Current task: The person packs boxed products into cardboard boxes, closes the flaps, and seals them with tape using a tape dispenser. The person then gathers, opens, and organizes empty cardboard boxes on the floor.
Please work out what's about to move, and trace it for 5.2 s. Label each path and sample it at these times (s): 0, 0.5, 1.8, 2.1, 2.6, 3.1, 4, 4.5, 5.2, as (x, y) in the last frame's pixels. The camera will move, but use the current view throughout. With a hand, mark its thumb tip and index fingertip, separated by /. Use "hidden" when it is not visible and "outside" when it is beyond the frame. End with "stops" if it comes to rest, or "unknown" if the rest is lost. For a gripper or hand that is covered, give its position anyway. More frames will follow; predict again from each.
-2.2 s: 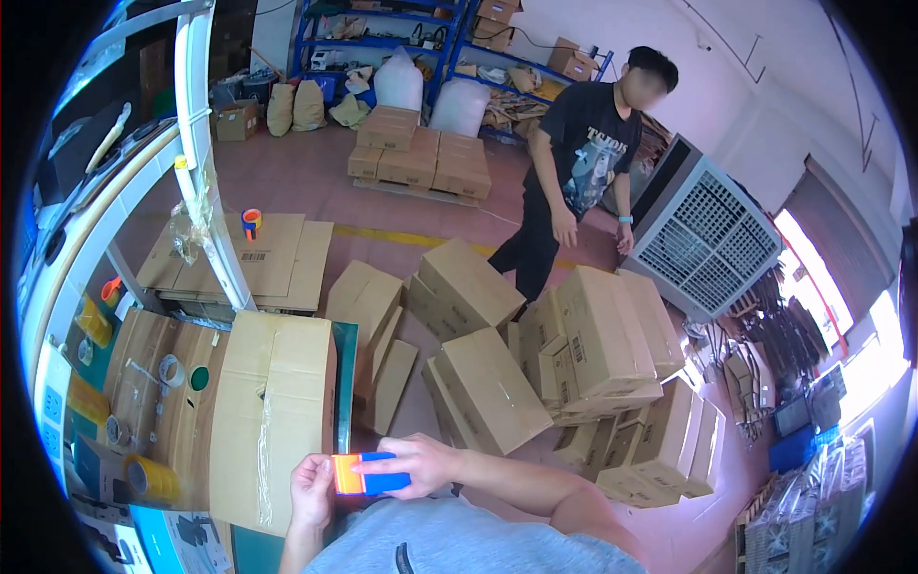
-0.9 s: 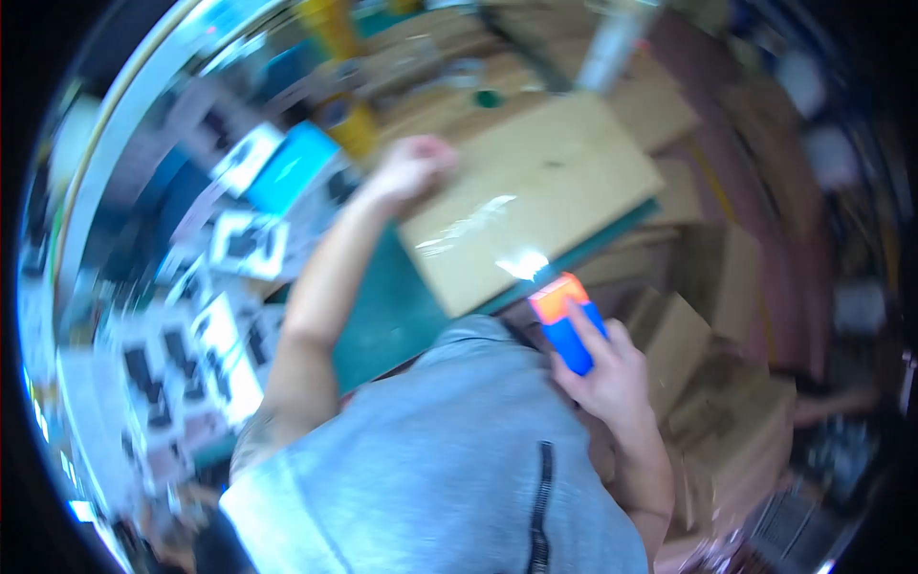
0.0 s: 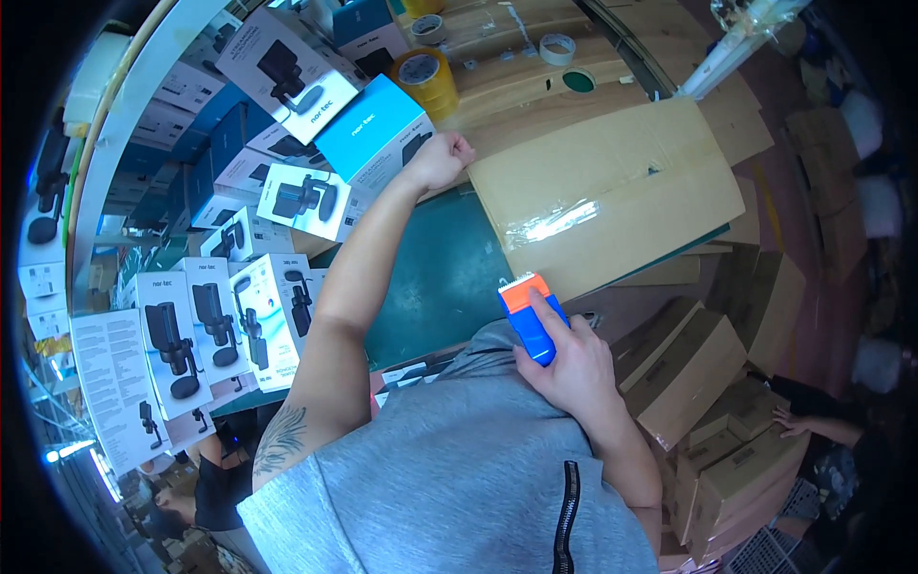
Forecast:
blue and orange tape dispenser: (532, 316) (526, 311) (581, 391) (583, 427) (640, 364) (728, 224) (494, 89) (507, 91) (507, 91)
left hand: (473, 156)/(463, 159) (530, 181)/(502, 137) (498, 146)/(463, 133) (471, 134)/(445, 140) (577, 290)/(567, 261) (508, 157)/(499, 162) (511, 145)/(509, 152) (440, 153)/(430, 167) (448, 259)/(473, 251)
right hand: (524, 354)/(538, 292) (520, 341)/(528, 289) (572, 379)/(581, 367) (587, 410)/(594, 400) (656, 342)/(674, 320) (730, 225)/(764, 204) (521, 102)/(510, 87) (670, 134)/(688, 116) (681, 114)/(676, 126)

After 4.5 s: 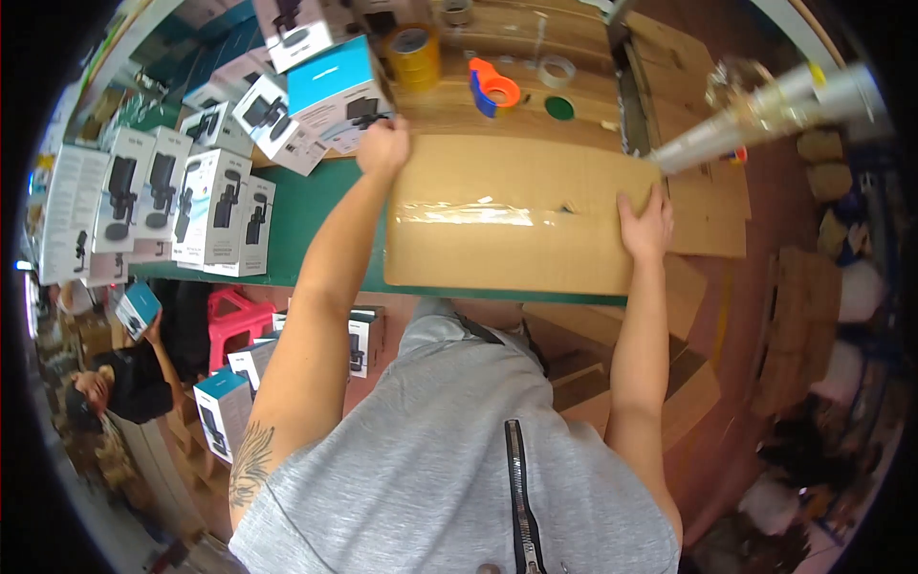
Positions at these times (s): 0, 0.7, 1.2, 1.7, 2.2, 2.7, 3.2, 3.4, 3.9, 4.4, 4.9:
taped cardboard carton: (519, 215) (519, 206) (561, 185) (515, 153) (515, 155) (568, 183) (546, 195) (543, 197) (536, 205) (526, 215) (549, 185)
left hand: (404, 119)/(394, 128) (363, 212)/(394, 216) (375, 363)/(279, 275) outside unknown
right hand: (626, 195)/(658, 190) (652, 185)/(646, 195) (667, 186)/(680, 197) (676, 183)/(688, 208) (680, 183)/(691, 204) (673, 178)/(683, 196) (666, 182)/(676, 197) unknown

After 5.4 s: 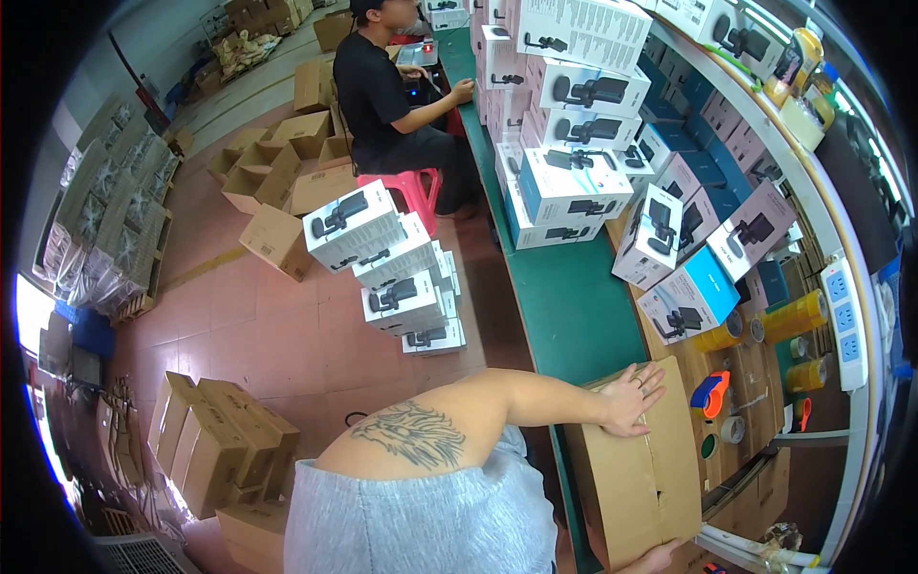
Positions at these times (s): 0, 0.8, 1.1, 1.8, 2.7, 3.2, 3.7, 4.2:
taped cardboard carton: (638, 462) (634, 472) (631, 456) (627, 457) outside outside hidden hidden
left hand: (648, 429)/(662, 385) (646, 448)/(677, 407) (641, 385)/(654, 348) (656, 346)/(641, 343) outside (531, 516)/(535, 504) (408, 388)/(404, 388) (379, 450)/(379, 449)
right hand: (681, 538)/(660, 556) (674, 544)/(662, 540) (664, 538)/(648, 550) (645, 539)/(624, 541) outside outside (610, 464)/(625, 461) (567, 415)/(577, 413)

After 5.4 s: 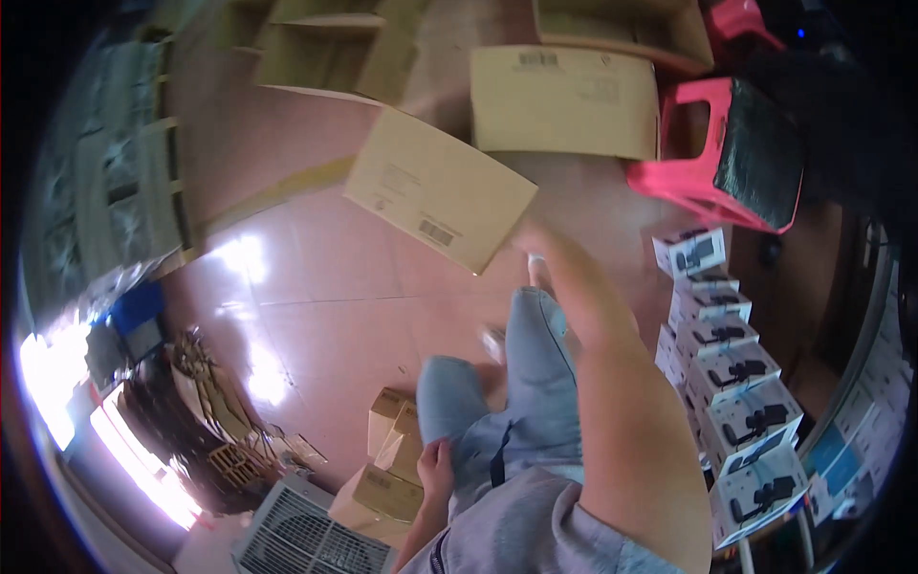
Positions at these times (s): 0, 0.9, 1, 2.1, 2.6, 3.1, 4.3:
open cardboard carton: (440, 188) (494, 262) (509, 266) (748, 556) (783, 501) (792, 501) (811, 526)
left hand: (444, 445)/(447, 440) (375, 355)/(373, 354) (385, 354)/(382, 350) (756, 569)/(759, 564) (815, 543)/(820, 539) unknown
right hand: (516, 242)/(520, 236) (500, 390)/(499, 385) (515, 405)/(514, 400) outside (744, 554)/(747, 550) (752, 555)/(756, 549) (803, 514)/(809, 497)

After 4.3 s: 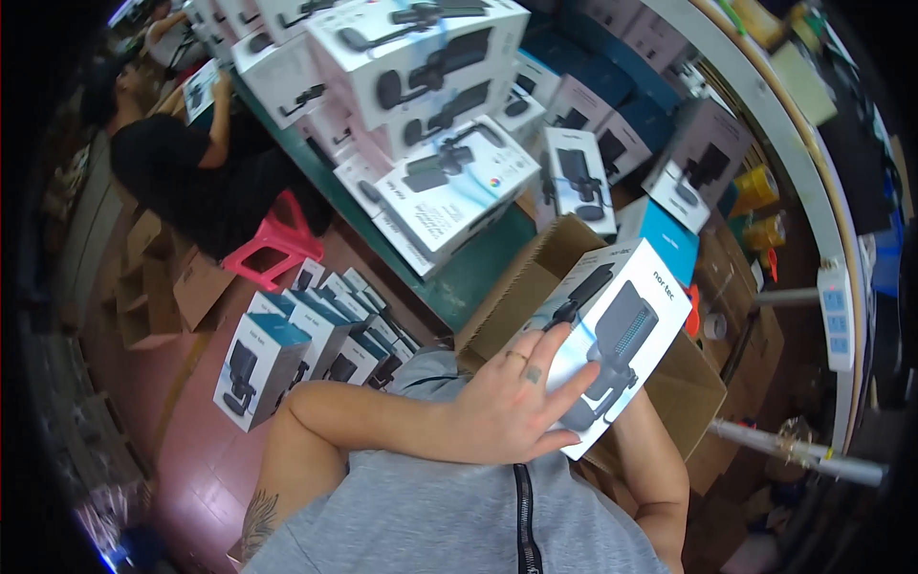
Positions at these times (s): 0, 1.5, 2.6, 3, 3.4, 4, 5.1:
white and teal microphone box: (602, 342) (539, 300) stops
white and teal microphone box: hidden (465, 66) (670, 401) (668, 389) (659, 376) (590, 365) (581, 369)
white and teal microphone box: (448, 109) (448, 109) (448, 109) (448, 109) (448, 109) (445, 83) (437, 88)
left hand: (572, 429)/(594, 360) (436, 104)/(463, 12) (654, 428)/(644, 354) (675, 425)/(638, 364) (667, 406)/(648, 368) (490, 89)/(466, 44) (464, 93)/(448, 34)
right hand: (663, 338)/(638, 310) (555, 260)/(560, 224) (688, 427)/(688, 398) (710, 406)/(689, 410) (690, 379)/(673, 378) (660, 340)/(644, 336) (630, 348)/(634, 337)

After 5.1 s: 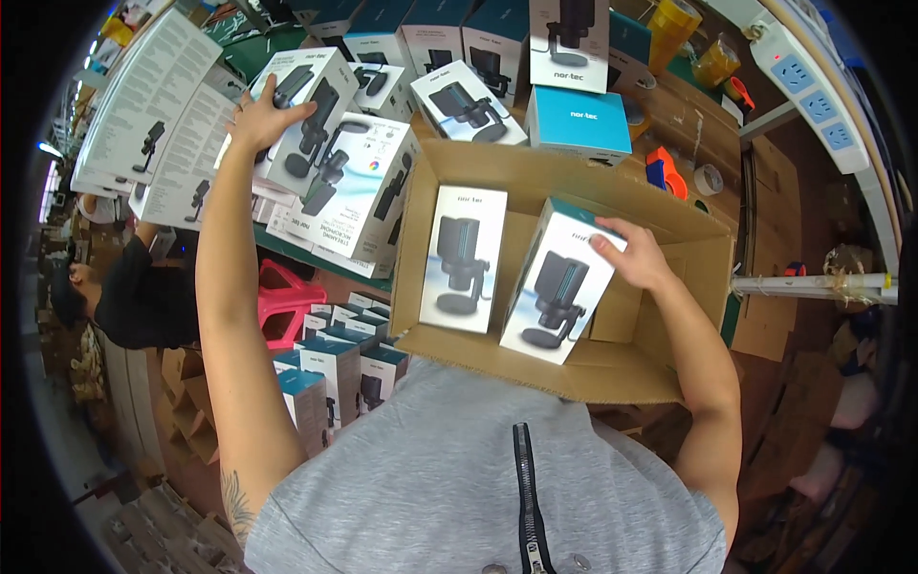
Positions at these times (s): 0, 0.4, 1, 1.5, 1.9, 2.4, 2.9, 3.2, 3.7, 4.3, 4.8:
white and teal microphone box: (562, 283) (551, 282) (574, 266) (608, 275) (580, 267) (559, 258) (548, 261) stops
white and teal microphone box: (294, 118) (287, 121) (287, 121) (287, 121) (287, 121) (287, 121) (318, 119) (597, 178) (650, 267) (608, 281) (611, 277)
left hand: (313, 108)/(276, 73) (535, 259)/(507, 213) (562, 265)/(516, 262) (611, 231)/(545, 243) (572, 204)/(536, 227) (377, 74)/(350, 62) (323, 109)/(286, 83) (527, 219)/(486, 87) (651, 276)/(621, 250) (431, 167)/(417, 134) (400, 203)/(338, 163)
right hand: (596, 239)/(604, 225) (591, 244)/(605, 223) (615, 242)/(629, 211) (689, 179)/(652, 176) (623, 176)/(616, 207) (578, 213)/(581, 214) (572, 235)/(591, 227) (733, 238)/(647, 163) (700, 256)/(661, 259) (618, 277)/(621, 285) (626, 279)/(640, 281)

